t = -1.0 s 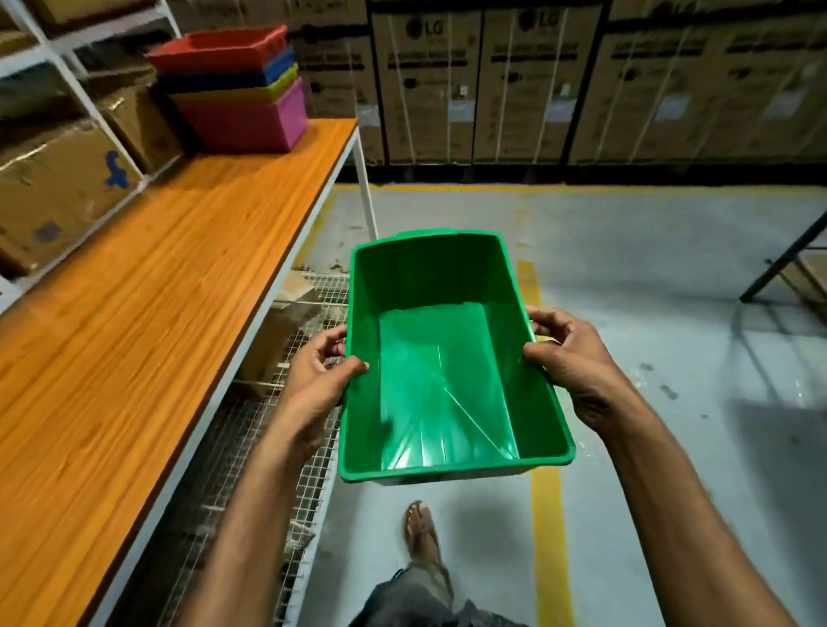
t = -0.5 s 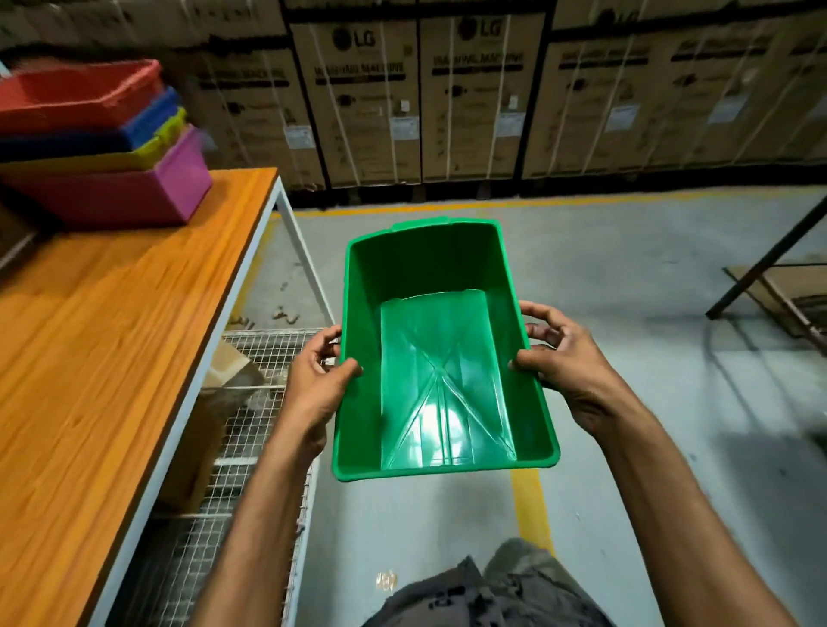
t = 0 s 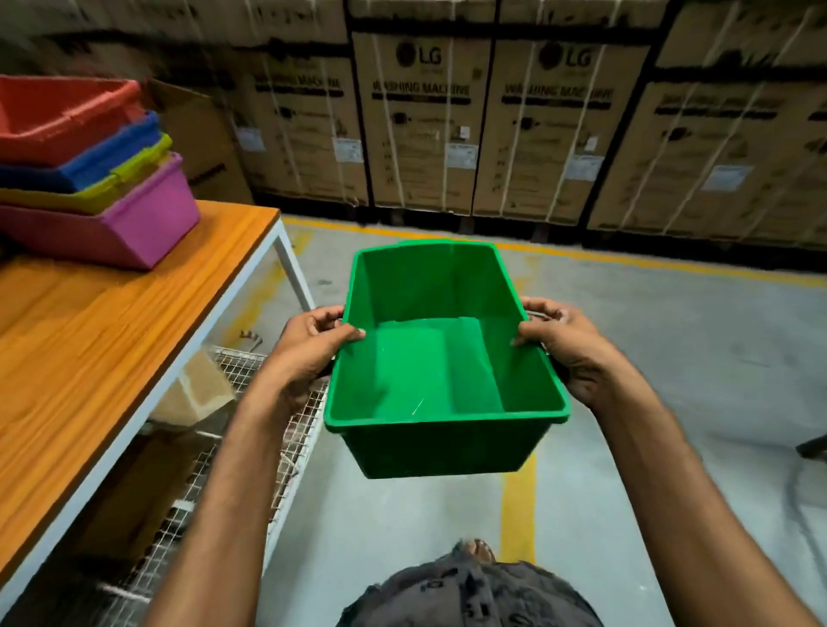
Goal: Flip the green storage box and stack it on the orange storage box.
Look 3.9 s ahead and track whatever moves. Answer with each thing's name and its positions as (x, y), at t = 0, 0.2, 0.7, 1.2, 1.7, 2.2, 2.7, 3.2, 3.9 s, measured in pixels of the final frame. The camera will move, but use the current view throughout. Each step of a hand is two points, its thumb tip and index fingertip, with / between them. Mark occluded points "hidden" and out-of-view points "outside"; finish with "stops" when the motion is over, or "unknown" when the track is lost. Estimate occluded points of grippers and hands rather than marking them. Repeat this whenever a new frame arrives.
green plastic storage box: (442, 352) (447, 265) (363, 125) (270, 31) outside outside outside (17, 85) (25, 79)
left hand: (361, 329)/(368, 308) (368, 245)/(370, 233) (302, 144)/(282, 109) (201, 40)/outside outside outside outside outside outside
right hand: (517, 339)/(502, 304) (504, 242)/(482, 218) (423, 138)/(406, 98) (316, 29)/outside outside outside (40, 16)/outside (57, 56)/(46, 59) (68, 55)/(62, 51)

